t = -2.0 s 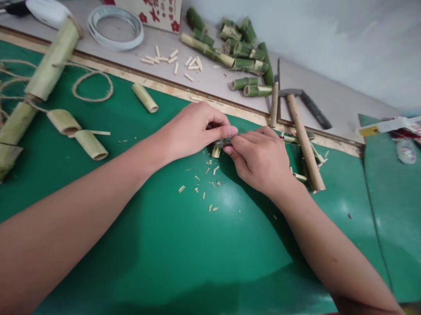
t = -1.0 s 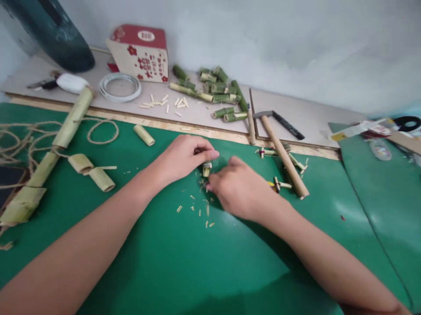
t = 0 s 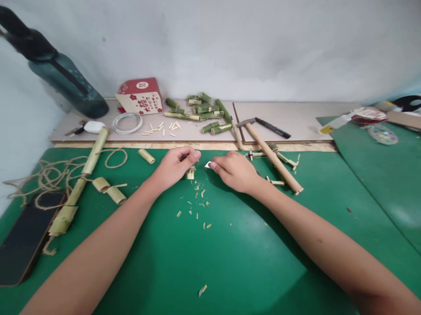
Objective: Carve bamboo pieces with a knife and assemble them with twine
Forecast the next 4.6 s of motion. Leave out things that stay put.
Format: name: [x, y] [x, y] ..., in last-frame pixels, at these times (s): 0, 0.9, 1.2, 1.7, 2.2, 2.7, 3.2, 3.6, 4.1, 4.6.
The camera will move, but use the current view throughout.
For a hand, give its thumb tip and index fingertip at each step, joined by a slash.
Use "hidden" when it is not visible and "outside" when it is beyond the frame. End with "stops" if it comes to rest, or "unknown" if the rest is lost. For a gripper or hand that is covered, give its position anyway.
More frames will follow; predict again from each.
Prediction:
short green bamboo piece: [191, 171] [168, 184] [109, 242] [99, 217] [141, 174] [158, 186] [158, 192] [171, 196] [162, 189] [158, 194]
yellow utility knife: [217, 165] [216, 164] [219, 171] [222, 170] [223, 167] [222, 165] [225, 168] [239, 172] [225, 183] [212, 188]
left hand: [203, 151]/[196, 164] [155, 176]/[168, 176] [59, 258]/[116, 222] [109, 219]/[105, 215] [151, 172]/[146, 172] [167, 186]/[161, 180] [165, 196]/[170, 184] [178, 200]/[174, 193] [164, 199]/[172, 178] [181, 209]/[174, 182]
right hand: [209, 164]/[216, 172] [208, 164]/[213, 167] [213, 170]/[217, 173] [217, 169]/[222, 174] [216, 165]/[225, 176] [216, 163]/[220, 173] [221, 166]/[227, 178] [242, 165]/[236, 175] [224, 187]/[216, 179] [192, 193]/[198, 175]

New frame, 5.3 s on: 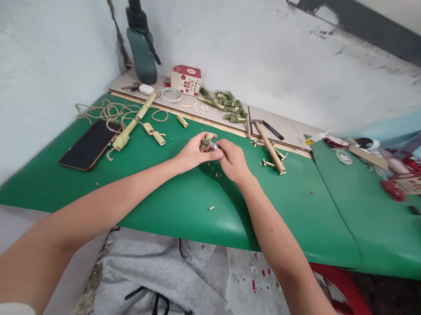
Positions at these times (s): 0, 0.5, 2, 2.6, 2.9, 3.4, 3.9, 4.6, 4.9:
short green bamboo piece: [206, 142] [208, 146] [206, 146] [209, 144] [206, 142] [210, 145] [212, 137] [207, 128] [205, 130]
yellow utility knife: [220, 150] [223, 154] [232, 143] [231, 144] [229, 144] [229, 146] [231, 147] [234, 144] [234, 143]
left hand: [225, 158]/[217, 139] [228, 159]/[221, 145] [211, 137]/[213, 146] [218, 148]/[210, 143] [220, 145]/[209, 142] [222, 150]/[212, 145] [213, 140]/[205, 136] [206, 131]/[206, 124] [204, 138]/[204, 131]
right hand: [214, 149]/[210, 151] [213, 152]/[212, 156] [226, 138]/[226, 145] [225, 139]/[225, 145] [223, 141]/[223, 146] [222, 142]/[221, 147] [225, 143]/[222, 147] [227, 141]/[229, 146] [226, 140]/[228, 145]

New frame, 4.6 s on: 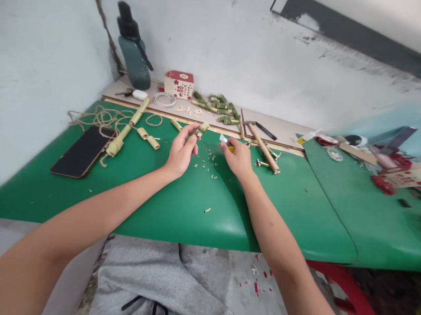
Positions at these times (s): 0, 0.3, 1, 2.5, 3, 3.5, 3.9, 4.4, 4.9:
short green bamboo piece: [200, 130] [198, 132] [203, 142] [201, 143] [202, 145] stops
yellow utility knife: [228, 145] [228, 144] [218, 153] [215, 152] [213, 155] stops
left hand: [199, 133]/[200, 127] [198, 140]/[198, 134] [218, 154]/[212, 141] [215, 151]/[204, 150] [216, 156]/[203, 153] [217, 152]/[200, 156] [218, 155]/[206, 154] [217, 150]/[200, 156] [218, 155]/[202, 155]
right hand: [221, 143]/[223, 147] [220, 142]/[222, 147] [208, 152]/[213, 158] [206, 149]/[212, 156] [204, 153]/[212, 161] [204, 152]/[211, 159] [204, 153]/[212, 161] [203, 149]/[212, 158] [204, 154]/[212, 162]

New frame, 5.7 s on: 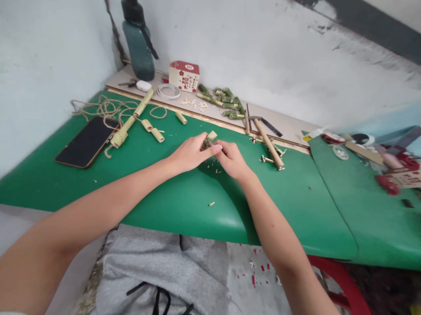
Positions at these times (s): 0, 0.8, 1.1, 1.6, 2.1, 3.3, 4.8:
yellow utility knife: [220, 149] [220, 146] [243, 135] [241, 135] [238, 136] [232, 138] [237, 132]
left hand: [225, 146]/[206, 149] [221, 143]/[204, 149] [218, 141]/[205, 150] [215, 141]/[215, 141] [217, 147]/[208, 140] [217, 139]/[212, 139] [227, 151]/[215, 149]
right hand: [210, 146]/[218, 156] [208, 142]/[216, 151] [238, 126]/[241, 142] [235, 129]/[240, 143] [232, 131]/[237, 144] [227, 134]/[230, 145] [233, 126]/[231, 140]

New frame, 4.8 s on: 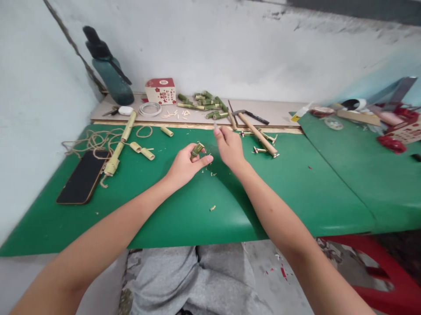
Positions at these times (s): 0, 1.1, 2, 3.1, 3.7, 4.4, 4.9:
short green bamboo piece: [197, 151] [194, 144] [190, 144] [189, 142] [195, 148] [191, 145] [195, 148]
yellow utility knife: [220, 133] [206, 150] [207, 151] [223, 134] [207, 153] [214, 140] [207, 153]
left hand: [213, 154]/[203, 154] [211, 153]/[200, 150] [212, 155]/[197, 143] [209, 148]/[199, 140] [214, 160]/[205, 147] [211, 152]/[198, 136] [215, 166]/[204, 140]
right hand: [214, 128]/[217, 141] [200, 149]/[202, 153] [199, 151]/[204, 156] [218, 130]/[225, 141] [198, 155]/[200, 159] [206, 139]/[213, 147] [197, 153]/[203, 160]

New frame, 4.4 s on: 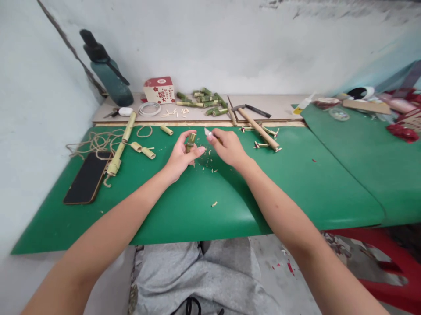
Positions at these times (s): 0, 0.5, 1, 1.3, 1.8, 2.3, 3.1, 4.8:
yellow utility knife: [213, 136] [207, 149] [207, 152] [207, 150] [213, 136] [209, 146] [206, 151] [205, 143]
left hand: [210, 148]/[197, 133] [215, 162]/[203, 136] [214, 160]/[208, 145] [214, 159]/[204, 145] [212, 152]/[203, 140] [212, 155]/[201, 139] [213, 155]/[204, 148] [210, 143]/[200, 143]
right hand: [206, 135]/[213, 144] [197, 150]/[204, 156] [197, 151]/[198, 155] [195, 150]/[198, 149] [206, 133]/[215, 143] [200, 146]/[204, 151] [199, 152]/[198, 155] [194, 141]/[202, 151]

